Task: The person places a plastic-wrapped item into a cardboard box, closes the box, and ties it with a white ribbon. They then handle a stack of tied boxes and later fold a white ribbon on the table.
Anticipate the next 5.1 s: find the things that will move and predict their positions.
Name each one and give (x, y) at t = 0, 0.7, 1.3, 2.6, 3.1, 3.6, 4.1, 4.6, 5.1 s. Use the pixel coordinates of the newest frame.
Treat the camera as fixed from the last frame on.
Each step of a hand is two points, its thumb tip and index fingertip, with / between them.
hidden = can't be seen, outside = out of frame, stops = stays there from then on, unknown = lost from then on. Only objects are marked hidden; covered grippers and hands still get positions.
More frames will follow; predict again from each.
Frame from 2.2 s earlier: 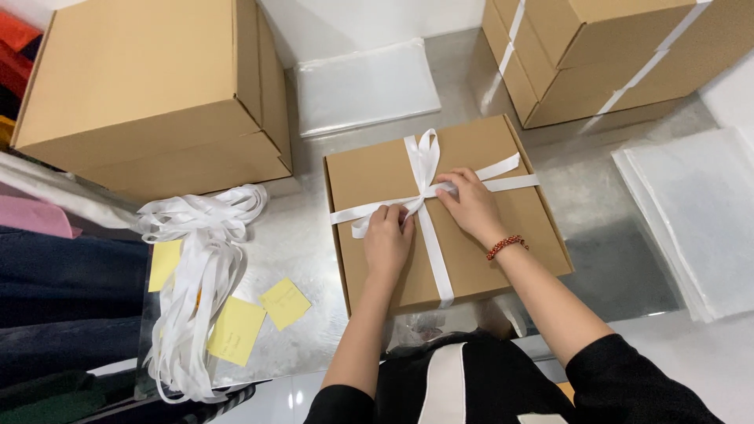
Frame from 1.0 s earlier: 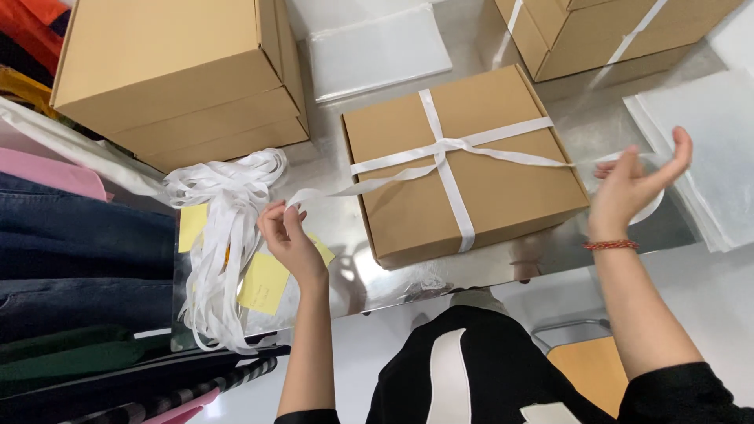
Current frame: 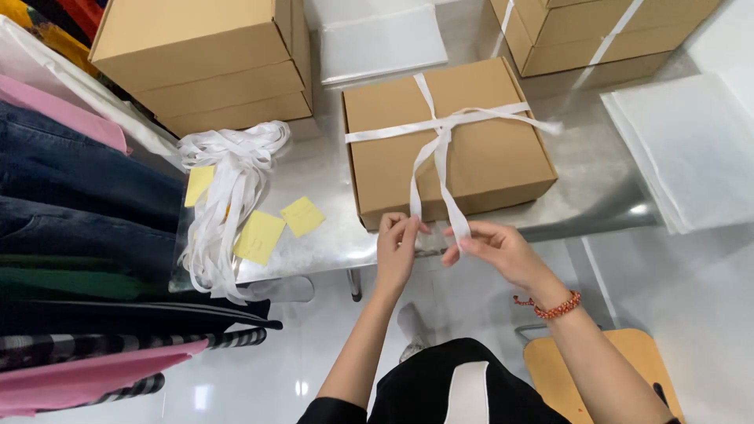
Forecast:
flat brown cardboard box: (445, 138) (445, 138) (445, 138) (445, 138) (445, 138) (445, 138) (448, 126) (498, 129) (529, 186)
long white ribbon: (442, 127) (458, 207) (447, 152) (424, 100) (448, 126) (464, 145) (446, 117) (483, 101) (504, 160)
left hand: (413, 215)/(424, 234) (491, 350)/(510, 357) (448, 288)/(455, 281) (438, 40)/(450, 32) (473, 168)/(486, 159) (466, 281)/(461, 264) (427, 239)/(430, 230) (508, 140)/(497, 123) (522, 109)/(547, 90)
right hand: (459, 244)/(446, 233) (548, 361)/(539, 333) (528, 264)/(517, 245) (433, 121)/(427, 113) (463, 222)/(455, 212) (499, 224)/(494, 222) (485, 162)/(486, 203) (546, 145)/(553, 169) (632, 163)/(620, 176)

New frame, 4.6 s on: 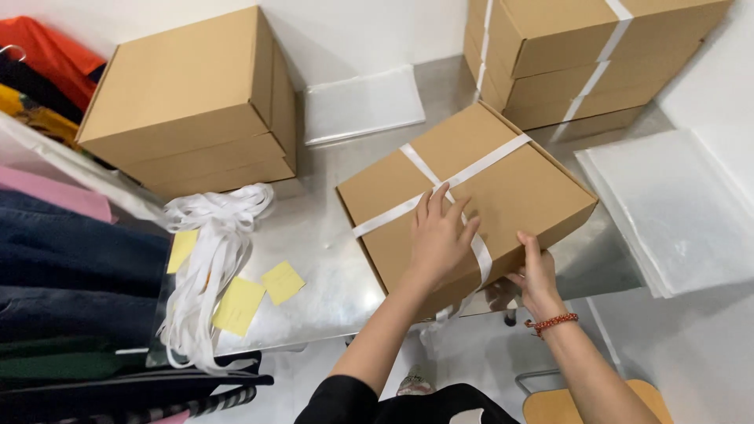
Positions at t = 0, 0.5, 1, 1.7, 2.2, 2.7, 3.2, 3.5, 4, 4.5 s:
flat brown cardboard box: (469, 206) (499, 258) (499, 264) (538, 231) (521, 205) (510, 203) (507, 205) (505, 203) (498, 200) (498, 200)
long white ribbon: (445, 191) (476, 238) (463, 238) (404, 226) (379, 181) (381, 181) (372, 224) (377, 247) (381, 315) outside
left hand: (476, 222)/(466, 202) (493, 182)/(515, 165) (507, 151)/(495, 134) (308, 226)/(303, 220) (308, 232)/(307, 217) (413, 245)/(401, 240) (364, 260)/(368, 256) (365, 319)/(365, 316) (332, 309)/(320, 285) (299, 421)/(312, 398)
right hand: (515, 225)/(528, 241) (603, 243)/(595, 249) (608, 242)/(603, 237) (631, 240)/(621, 245) (584, 232)/(576, 240) (561, 232)/(565, 256) (546, 277)/(560, 276) (530, 326)/(574, 300) (472, 376)/(475, 350) (419, 374)/(418, 359)

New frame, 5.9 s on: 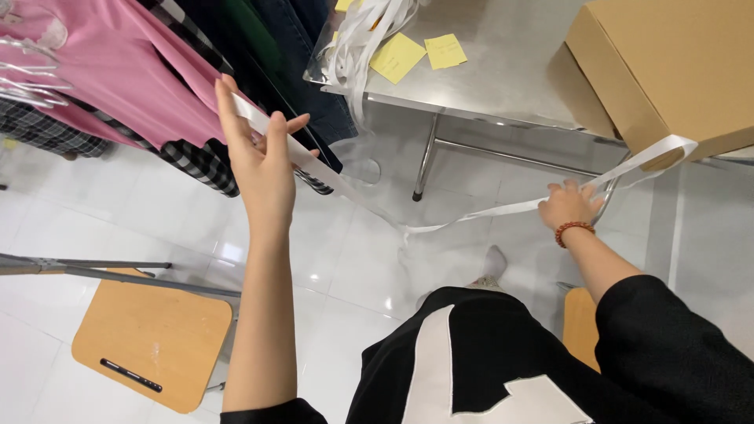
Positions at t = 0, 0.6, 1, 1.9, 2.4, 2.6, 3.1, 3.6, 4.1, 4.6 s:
long white ribbon: (412, 228) (452, 204) (450, 207) (372, 147) (359, 132) (359, 128) (330, 160) (294, 175) (287, 173) (310, 177)
left hand: (275, 120)/(215, 81) (410, 103)/(379, 59) (412, 116)/(386, 74) (384, 138)/(377, 96) (339, 133)/(347, 107) (331, 148)/(349, 130) (280, 150)/(313, 122) (256, 171)/(276, 142) (285, 196)/(320, 191) (324, 221)/(341, 239)
right hand: (545, 201)/(550, 189) (595, 162)/(608, 150) (584, 171)/(604, 163) (390, 115)/(394, 145) (368, 141)/(364, 155) (363, 138)/(354, 144) (351, 191)/(361, 206) (306, 176)/(308, 191) (292, 120)/(261, 147) (280, 133)/(267, 143)

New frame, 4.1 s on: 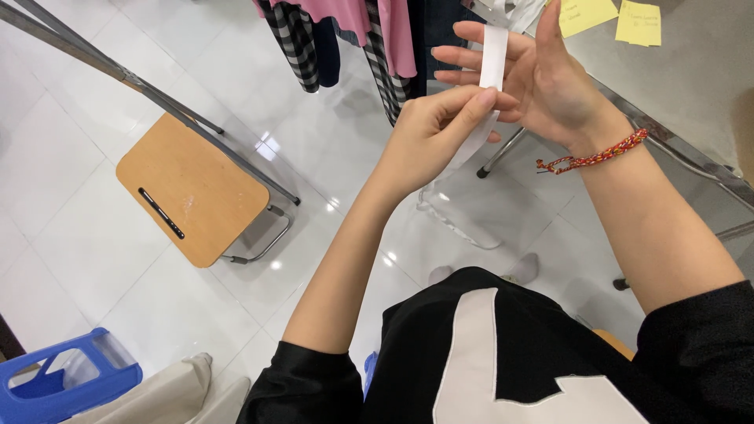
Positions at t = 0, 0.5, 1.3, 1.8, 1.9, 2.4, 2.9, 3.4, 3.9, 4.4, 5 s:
long white ribbon: (490, 71) (484, 91) (456, 89) (483, 58) (485, 56) (470, 98) (506, 70) (488, 117) (464, 107) (435, 103) (415, 138)
left hand: (490, 94)/(514, 109) (457, 148)/(461, 175) (438, 43)/(445, 5) (406, 123)/(418, 96) (422, 128)/(435, 110) (457, 117)/(471, 105) (497, 116)/(513, 113) (515, 105)/(531, 86) (475, 43)/(507, 19) outside (318, 53)/(334, 37)
right hand: (557, 2)/(454, 30) (510, 17)/(468, 27) (470, 106)/(447, 136) (496, 79)/(475, 66) (493, 78)/(472, 66) (480, 81)/(457, 86) (528, 53)/(496, 24) (525, 83)/(515, 134) (468, 148)/(439, 149) (457, 177)/(446, 191) (486, 196)/(477, 204)

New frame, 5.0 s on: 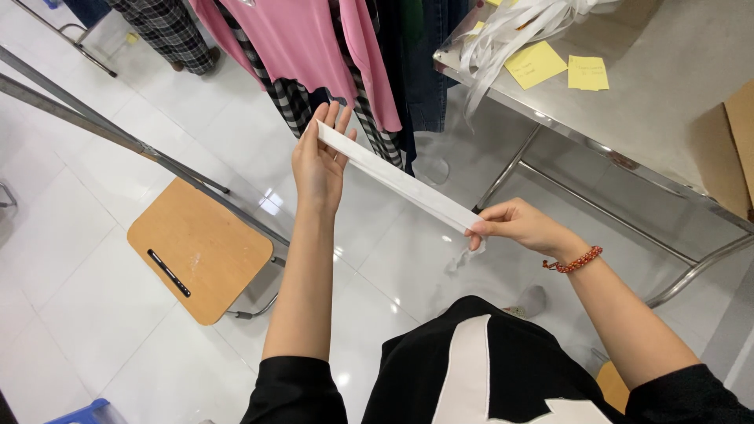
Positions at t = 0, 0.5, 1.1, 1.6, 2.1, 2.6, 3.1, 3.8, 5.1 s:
long white ribbon: (401, 183) (443, 181) (467, 144) (475, 150) (508, 125) (478, 189) (454, 181) (465, 188) (496, 156)
left hand: (313, 120)/(326, 106) (342, 163)/(369, 155) (435, 180)/(474, 160) (499, 186)/(495, 153) (490, 206)/(499, 224) (503, 225)/(504, 224) (490, 137)/(503, 132) (488, 136)/(504, 139) (502, 179)/(494, 141)
right hand: (470, 228)/(463, 237) (509, 188)/(500, 196) (481, 119)/(459, 89) (475, 135)/(454, 122) (547, 11)/outside (502, 145)/(495, 146) (454, 200)/(448, 214) (467, 199)/(462, 206) (504, 126)/(496, 124)

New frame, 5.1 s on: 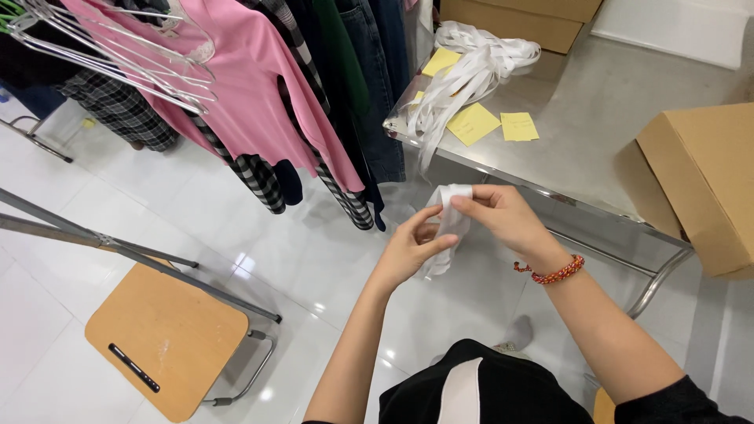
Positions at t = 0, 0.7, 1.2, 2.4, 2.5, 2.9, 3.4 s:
long white ribbon: (448, 224) (455, 125) (458, 79) (452, 99) stops
left hand: (457, 244)/(445, 207) (459, 183)/(461, 193) (429, 123)/(425, 136) (414, 137)/(409, 134) (423, 147)/(419, 143) (472, 208)/(468, 208) (589, 250)/(591, 260)
right hand: (449, 199)/(442, 196) (471, 65)/(457, 64) (497, 28)/(494, 31) (496, 47)/(500, 50) (502, 59)/(498, 59) (564, 160)/(557, 156) (724, 292)/(727, 289)

